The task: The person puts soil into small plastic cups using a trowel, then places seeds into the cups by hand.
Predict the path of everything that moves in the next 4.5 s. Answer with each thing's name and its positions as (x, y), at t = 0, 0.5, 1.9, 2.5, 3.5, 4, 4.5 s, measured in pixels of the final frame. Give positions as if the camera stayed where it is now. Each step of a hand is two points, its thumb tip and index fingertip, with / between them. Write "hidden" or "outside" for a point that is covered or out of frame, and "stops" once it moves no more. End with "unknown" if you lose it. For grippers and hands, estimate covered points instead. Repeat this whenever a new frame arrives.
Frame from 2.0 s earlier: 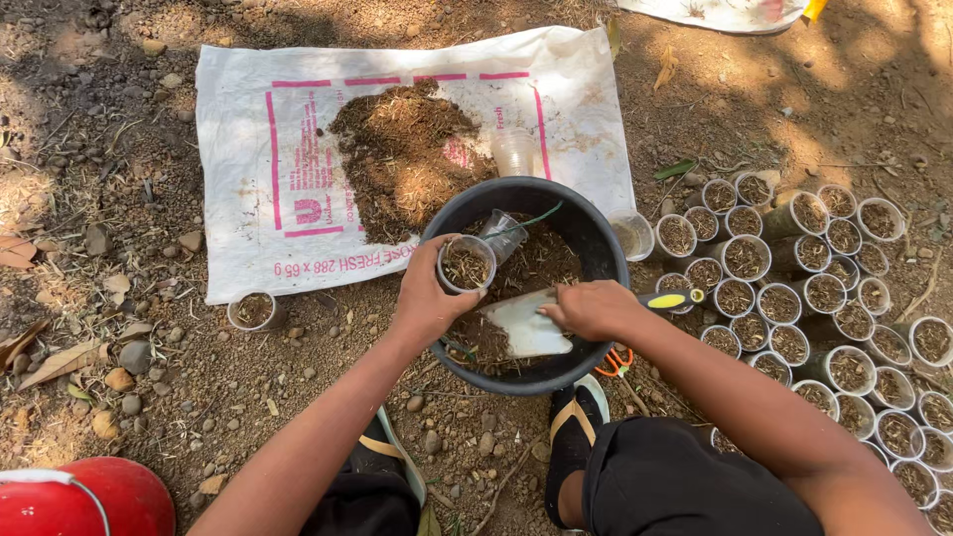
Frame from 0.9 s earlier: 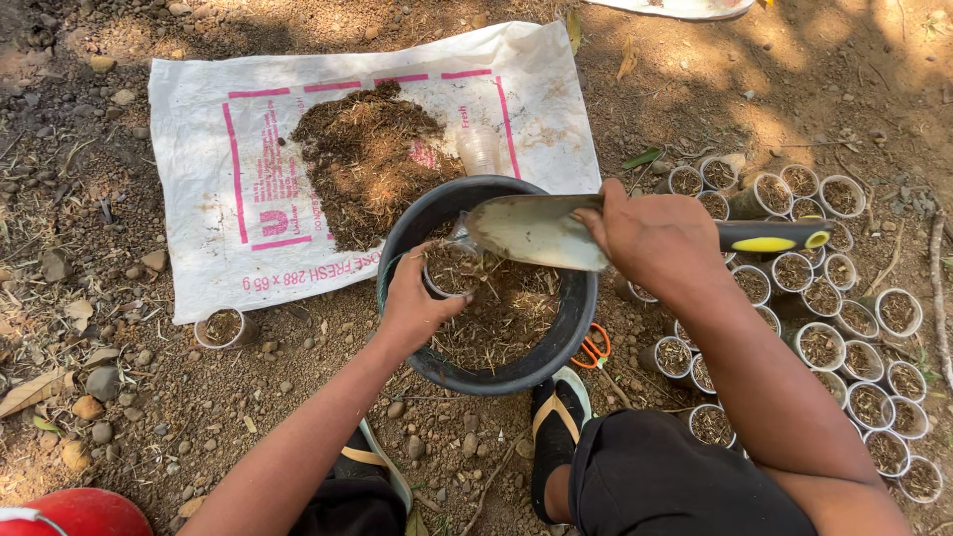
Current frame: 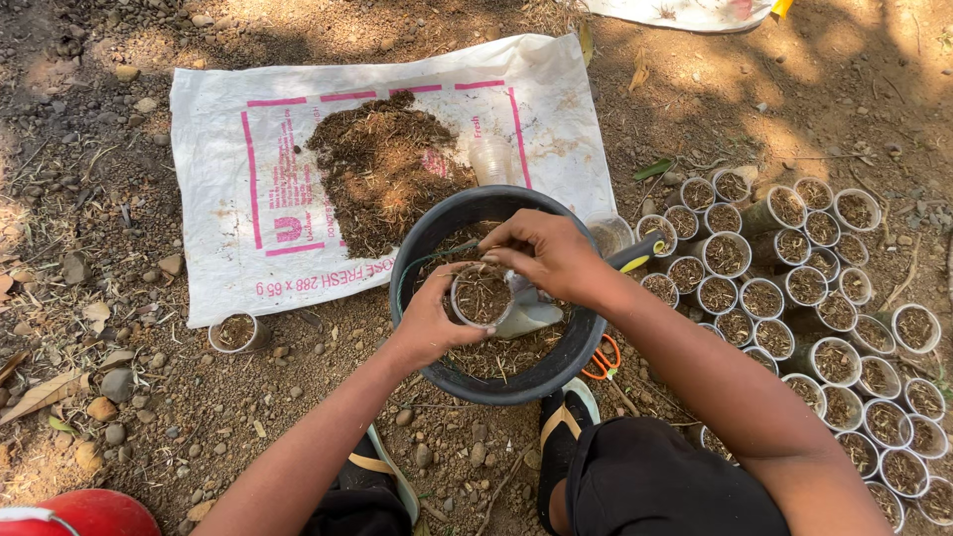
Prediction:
clear plastic cup of soil: (481, 295) (474, 293) (471, 285) (466, 278) stops
left hand: (491, 334)/(475, 266) (491, 328)/(470, 265) (491, 318)/(466, 256) (482, 315)/(472, 252) (491, 333)/(488, 260) (493, 311)/(471, 244) (499, 302)/(466, 246)
right hand: (490, 264)/(486, 249) (485, 282)/(474, 248) (512, 214)/(513, 202) (482, 306)/(452, 291) (493, 309)/(468, 296) (487, 312)/(478, 241) (483, 312)/(475, 264)

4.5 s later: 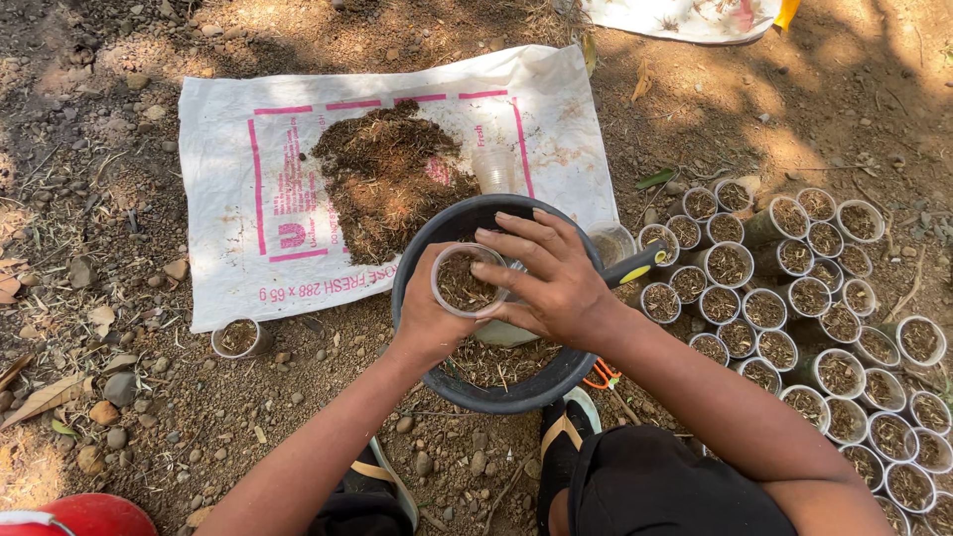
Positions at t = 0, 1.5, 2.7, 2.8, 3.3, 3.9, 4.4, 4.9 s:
clear plastic cup of soil: (469, 280) (496, 304) (501, 320) (502, 324) (506, 314) (499, 301) (499, 293) (502, 289)
left hand: (504, 308)/(471, 252) (519, 339)/(508, 273) (530, 362)/(505, 297) (527, 353)/(507, 299) (529, 334)/(515, 289) (527, 316)/(501, 272) (528, 317)/(505, 266) (532, 312)/(508, 264)
right hand: (487, 318)/(479, 270) (507, 330)/(496, 248) (507, 311)/(500, 291) (502, 307)/(501, 283) (496, 298)/(497, 284) (498, 285)/(492, 276) (499, 295)/(495, 272) (500, 273)/(495, 268)

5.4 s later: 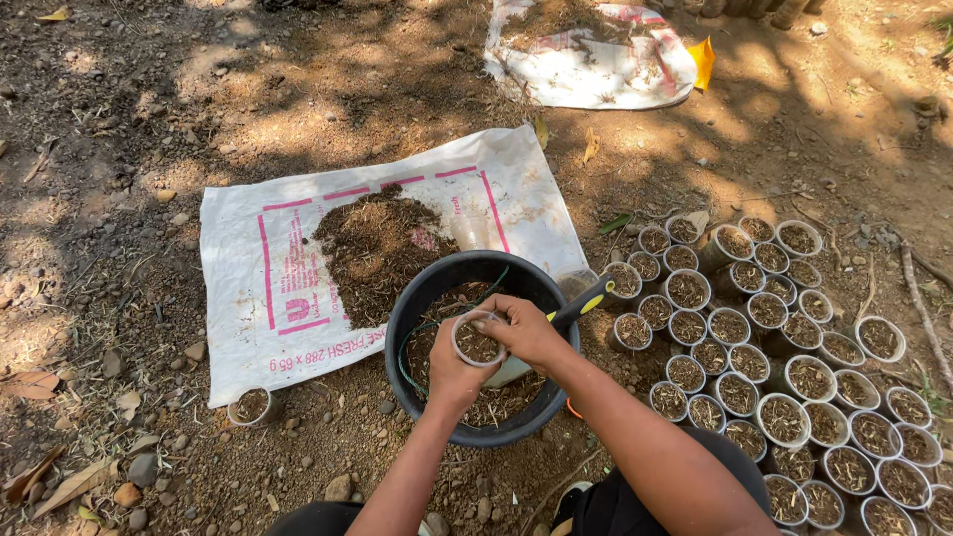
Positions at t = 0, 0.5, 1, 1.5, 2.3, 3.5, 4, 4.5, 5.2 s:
clear plastic cup of soil: (478, 339) (481, 342) (481, 336) (479, 334) (472, 337) (439, 323) (396, 315) stops
empty plastic cup with white strip: (578, 286) (578, 286) (578, 286) (578, 286) (578, 286) (578, 286) (596, 281) (517, 274) (440, 349)
left hand: (507, 354)/(479, 316) (507, 366)/(488, 321) (509, 352)/(482, 312) (503, 355)/(478, 314) (500, 355)/(473, 316) (477, 336)/(442, 310) (441, 320)/(401, 297) stops
right hand: (476, 326)/(472, 320) (474, 352)/(471, 330) (477, 324)/(471, 319) (475, 325)/(470, 318) (462, 343)/(470, 320) (603, 299)/(605, 287) (611, 302)/(613, 296) (561, 295)/(562, 282) (484, 338)/(485, 328)

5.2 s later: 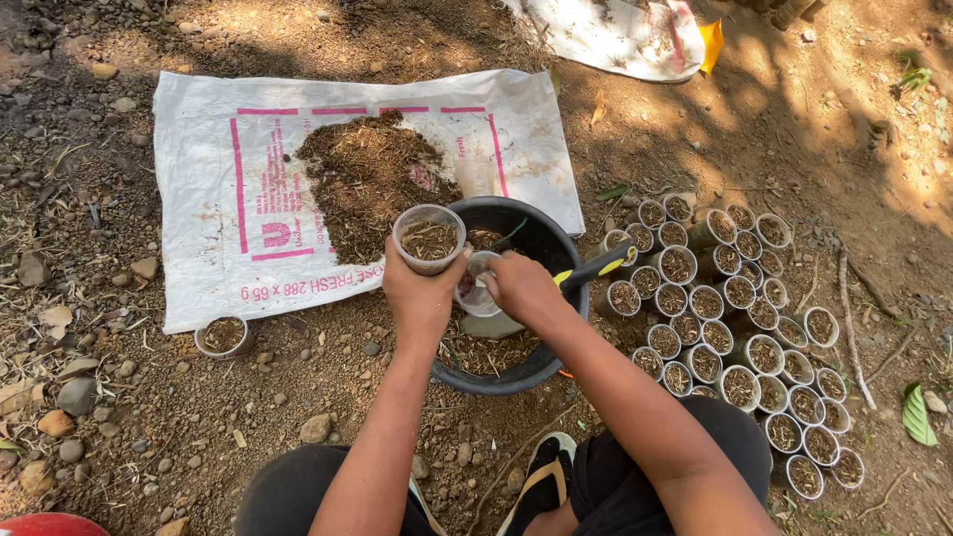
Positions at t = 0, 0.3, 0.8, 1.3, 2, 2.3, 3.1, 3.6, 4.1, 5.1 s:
clear plastic cup of soil: (429, 240) (433, 243) (443, 243) (447, 246) (494, 276) (498, 283) (493, 278) (484, 274) (489, 281) (489, 288)
left hand: (470, 250)/(422, 225) (474, 254)/(425, 227) (480, 258)/(435, 230) (482, 262)/(439, 235) (520, 294)/(493, 253) (524, 300)/(496, 255) (524, 293)/(494, 253) (519, 294)/(489, 249) (514, 292)/(483, 252) (514, 290)/(481, 255)
right hand: (489, 282)/(489, 272) (454, 299)/(438, 277) (451, 286)/(439, 270) (457, 293)/(436, 281) (514, 274)/(520, 244) (512, 284)/(509, 248) (545, 260)/(516, 245) (522, 290)/(491, 266) (544, 263)/(530, 238) (511, 355)/(492, 276)

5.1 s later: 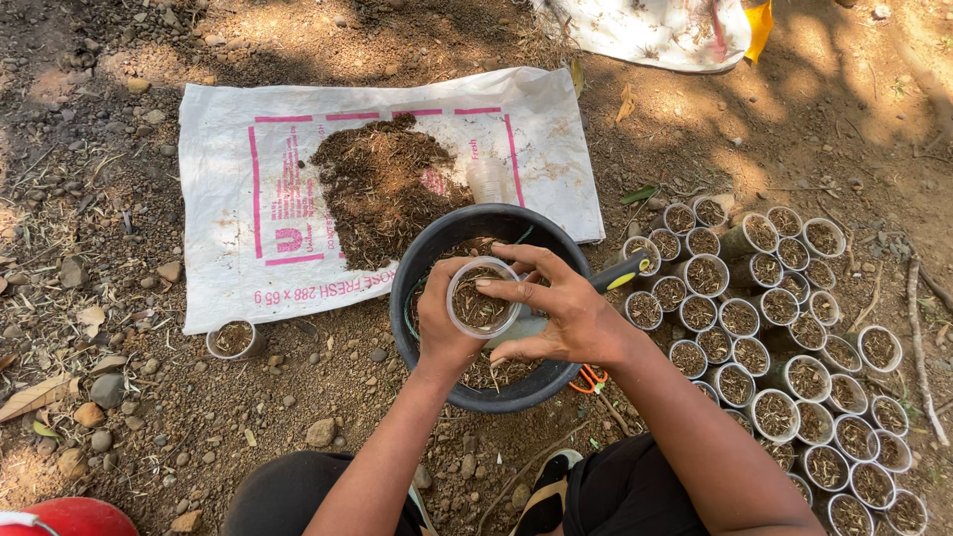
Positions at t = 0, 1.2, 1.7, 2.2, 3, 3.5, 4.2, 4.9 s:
clear plastic cup of soil: (484, 298) (483, 293) (478, 291) (486, 293) (474, 271) (377, 255) (218, 382) (218, 377)
left hand: (510, 300)/(476, 264) (503, 295)/(477, 265) (507, 299)/(475, 260) (509, 300)/(476, 261) (500, 283)/(467, 248) (420, 283)/(365, 229) (265, 364)/(212, 372) (259, 366)/(203, 373)
right hand: (502, 368)/(482, 288) (496, 344)/(474, 294) (497, 346)/(484, 276) (491, 364)/(469, 282) (485, 322)/(495, 248) (433, 302)/(444, 211) (333, 361)/(333, 312) (336, 368)/(335, 320)

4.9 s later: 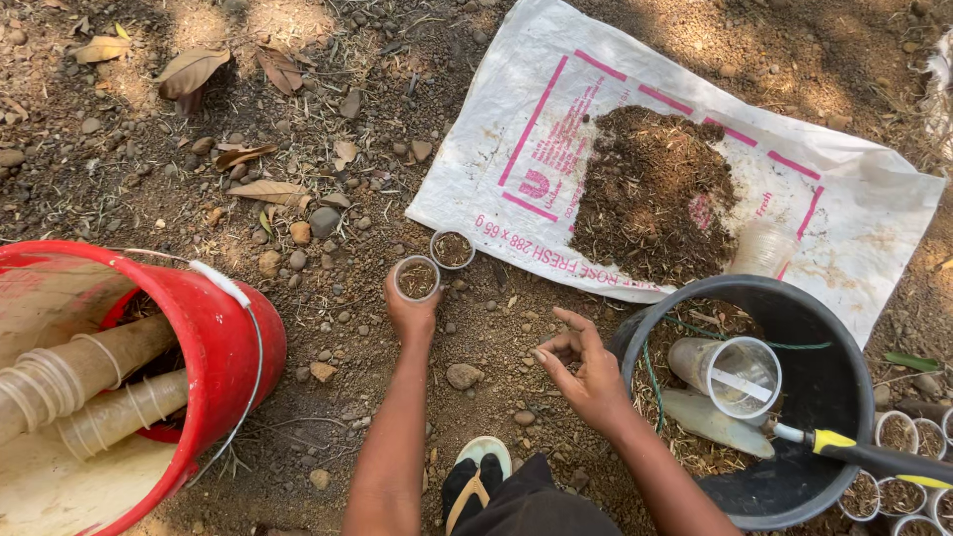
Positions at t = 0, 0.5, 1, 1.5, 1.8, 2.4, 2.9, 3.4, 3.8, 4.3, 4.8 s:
empty plastic cup with white strip: (731, 374) (731, 374) (731, 374) (731, 374) (807, 395) outside stops
empty clear plastic cup: hidden hidden hidden (733, 363) (727, 357) (844, 387) (810, 420) (808, 433) (874, 433) (889, 449) (889, 425)
left hand: (444, 290)/(401, 266) (419, 320)/(386, 300) (535, 323)/(536, 317) (817, 344)/(809, 329) (727, 393)/(734, 364) (768, 419)/(795, 344) (785, 445)/(825, 389) (782, 465)/(832, 391) (826, 457)/(859, 393) (871, 488)/(919, 429) (825, 446)/(864, 402)
right hand: (542, 355)/(560, 310) (535, 365)/(544, 324) (606, 396)/(597, 352) (763, 357)/(772, 342) (740, 374)/(742, 360) (844, 427)/(851, 419) (845, 431)/(868, 391) (800, 401)/(845, 375) (822, 431)/(830, 389) (831, 404)/(817, 388) (871, 389)/(893, 377)

